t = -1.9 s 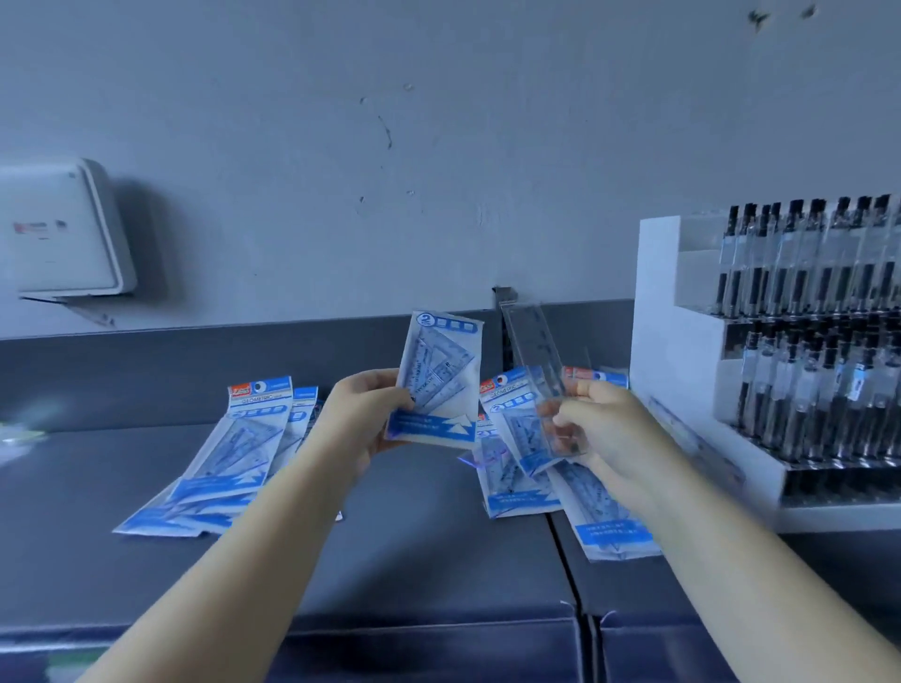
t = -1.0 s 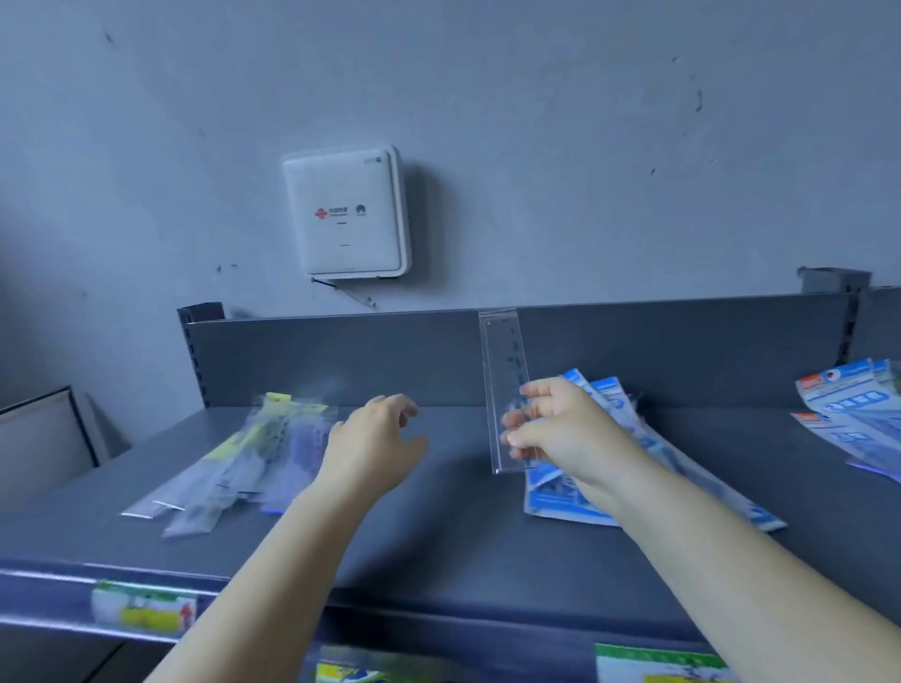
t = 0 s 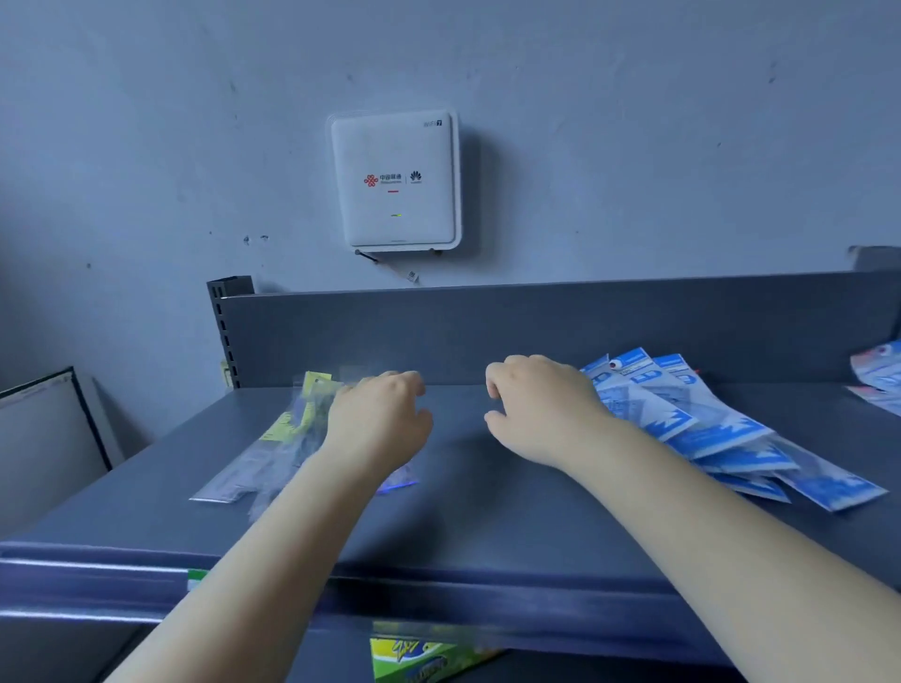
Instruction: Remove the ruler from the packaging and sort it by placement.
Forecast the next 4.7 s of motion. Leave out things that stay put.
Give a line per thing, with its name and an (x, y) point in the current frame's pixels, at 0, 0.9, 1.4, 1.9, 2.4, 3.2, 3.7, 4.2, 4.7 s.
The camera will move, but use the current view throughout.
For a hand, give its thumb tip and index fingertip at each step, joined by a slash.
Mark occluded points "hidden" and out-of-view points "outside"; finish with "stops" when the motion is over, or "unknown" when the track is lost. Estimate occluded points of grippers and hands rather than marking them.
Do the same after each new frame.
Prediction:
clear ruler in sleeve: hidden hidden hidden outside outside (896, 343) (448, 384) (322, 420) hidden
clear ruler with yellow label: hidden hidden outside outside outside outside (595, 390) (374, 352) hidden
left hand: (420, 395)/(421, 373) outside outside outside outside outside (460, 450)/(452, 419) (288, 436)/(287, 417) (366, 387)/(367, 372)
right hand: (489, 393)/(490, 382) outside outside outside outside outside (593, 453)/(595, 417) (383, 399)/(383, 356) (464, 375)/(457, 369)

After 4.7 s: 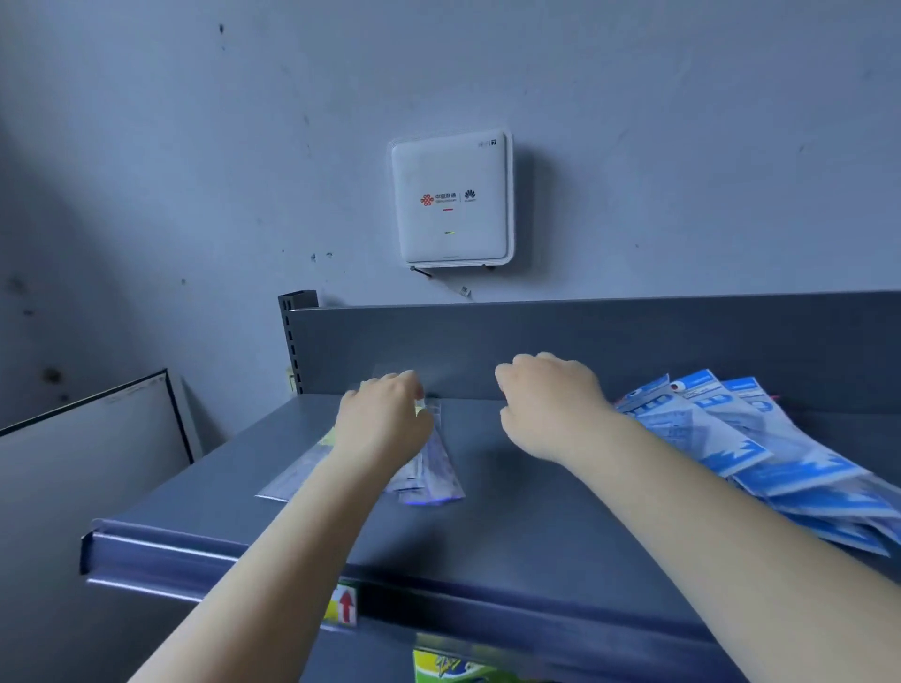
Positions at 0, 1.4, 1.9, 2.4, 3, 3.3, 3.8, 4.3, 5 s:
short clear ruler with yellow label: hidden outside outside outside outside (829, 430) (421, 428) (368, 441) (368, 441)
clear ruler with yellow label: hidden hidden outside outside outside outside (536, 430) (390, 436) (439, 459)
left hand: (416, 400)/(417, 384) outside outside outside outside (851, 480)/(824, 420) (414, 466)/(405, 422) (334, 420)/(340, 397) (734, 414)/(726, 375)
right hand: (512, 391)/(505, 385) outside outside outside outside outside (521, 507)/(526, 471) (401, 440)/(429, 393) (810, 425)/(803, 404)

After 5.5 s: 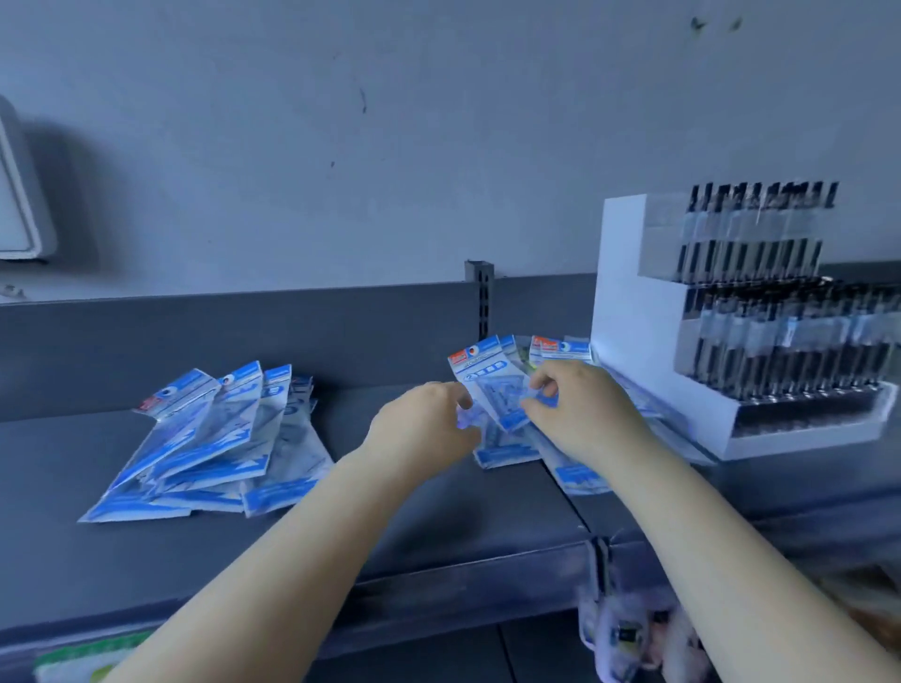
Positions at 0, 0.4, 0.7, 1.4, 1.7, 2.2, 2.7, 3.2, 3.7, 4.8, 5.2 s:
blue set square packet with folded top: hidden (578, 390) (551, 383) (515, 339) (473, 340) (260, 359) (214, 430) (183, 420) stops
blue set square packet: hidden hidden (607, 386) (578, 390) (562, 384) (388, 351) (253, 377) (259, 417) stops
blue set square packet: (496, 382) (496, 382) (496, 382) (496, 382) (496, 382) (496, 382) (496, 382) (496, 382) (507, 383) (499, 350) (490, 329)
left hand: (473, 417)/(470, 401) (564, 381)/(538, 380) (533, 382)/(526, 380) (505, 355)/(508, 341) (469, 360)/(469, 336) (241, 387)/(238, 359) (196, 422)/(184, 412) (276, 372)/(281, 351) (500, 396)/(488, 387) (477, 386)/(477, 371) (480, 376)/(482, 360)
right hand: (526, 391)/(528, 381) (600, 399)/(598, 387) (598, 399)/(592, 389) (565, 399)/(578, 379) (557, 409)/(578, 384) (420, 374)/(414, 368) (256, 390)/(284, 363) (337, 391)/(338, 372) (587, 396)/(578, 382) (601, 400)/(599, 376) (591, 415)/(613, 385)

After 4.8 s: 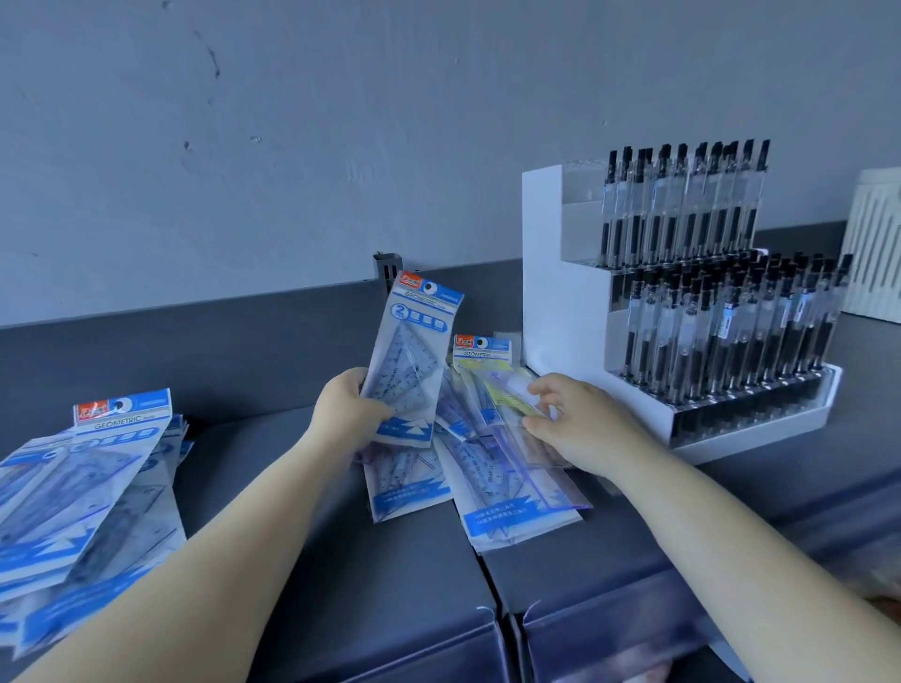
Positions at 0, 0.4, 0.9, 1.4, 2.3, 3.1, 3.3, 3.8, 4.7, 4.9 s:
blue set square packet: (412, 359) (395, 338) (395, 344) (192, 337) (14, 480) stops
purple ruler in sleeve: (532, 408) (535, 412) (522, 345) (324, 388) outside outside outside hidden hidden hidden
long ruler with yellow label: hidden hidden hidden hidden hidden hidden hidden hidden (547, 428) (561, 402)
left hand: (385, 406)/(386, 387) (385, 397)/(385, 378) (392, 402)/(394, 379) (154, 422)/(157, 389) outside outside outside (228, 441)/(219, 426) (454, 406)/(434, 415) (475, 385)/(448, 387)
right hand: (525, 413)/(524, 382) (514, 432)/(542, 390) (511, 390)/(538, 377) (318, 417)/(292, 394) outside outside outside (278, 442)/(290, 417) (516, 403)/(533, 413) (535, 368)/(535, 372)

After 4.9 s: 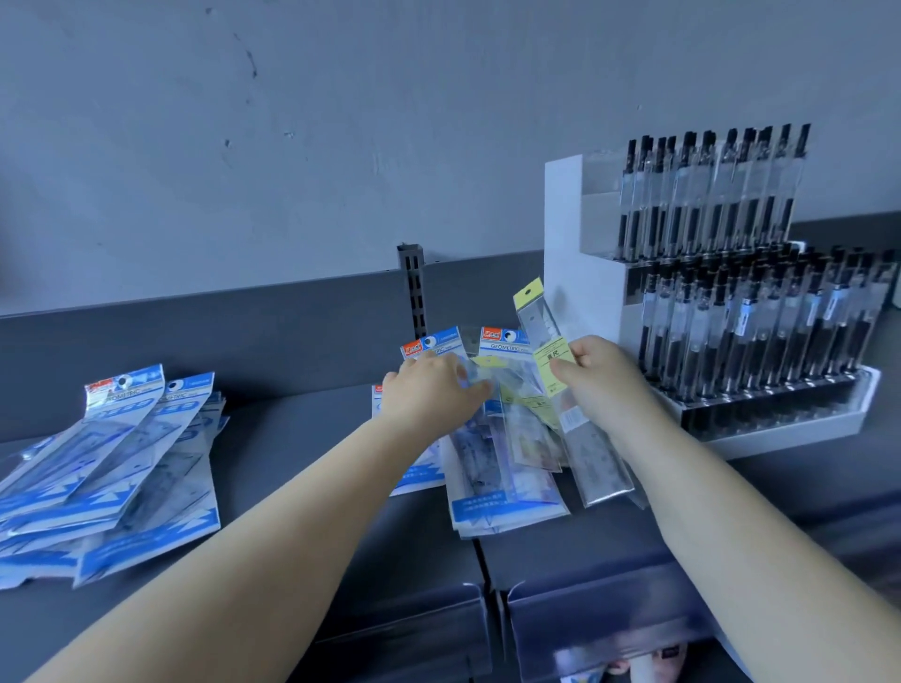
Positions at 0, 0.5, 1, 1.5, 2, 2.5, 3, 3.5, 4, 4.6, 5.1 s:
long ruler with yellow label: (570, 394) (571, 394) (511, 383) (173, 408) outside outside outside stops
short clear ruler with yellow label: (510, 401) (491, 405) (393, 376) (48, 391) outside outside outside hidden hidden hidden hidden
left hand: (487, 374)/(462, 376) (508, 402)/(474, 409) (376, 381)/(393, 379) (51, 414)/(39, 388) outside outside outside outside (81, 439)/(86, 431) (432, 420)/(419, 404) (523, 433)/(479, 428)
right hand: (547, 359)/(547, 363) (552, 358)/(548, 363) (514, 370)/(496, 365) (165, 406)/(133, 387) outside outside outside outside (154, 446)/(173, 419) (507, 421)/(504, 416) (554, 420)/(565, 406)

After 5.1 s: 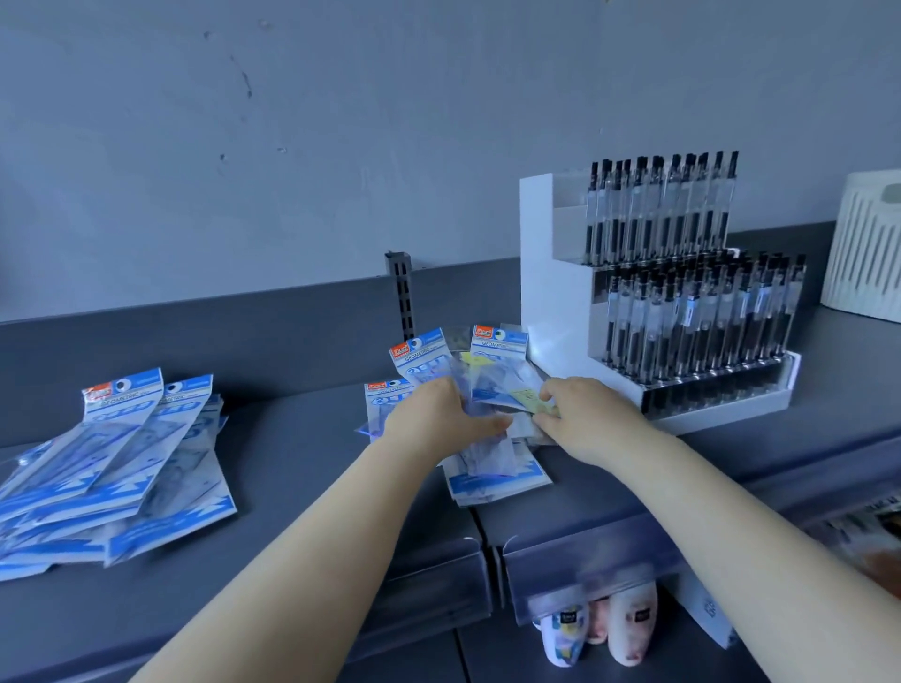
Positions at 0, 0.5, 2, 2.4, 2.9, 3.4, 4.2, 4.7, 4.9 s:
purple ruler in sleeve: (481, 437) (436, 398) outside outside outside outside hidden hidden hidden
long ruler with yellow label: (532, 403) (538, 396) outside outside outside outside hidden hidden hidden
left hand: (508, 418)/(469, 415) (429, 394)/(433, 391) outside outside outside outside (271, 429)/(258, 378) (431, 399)/(416, 366) (475, 378)/(456, 354)
right hand: (534, 407)/(543, 395) (537, 388)/(535, 356) outside outside outside outside (292, 438)/(298, 389) (477, 413)/(484, 372) (504, 399)/(508, 365)

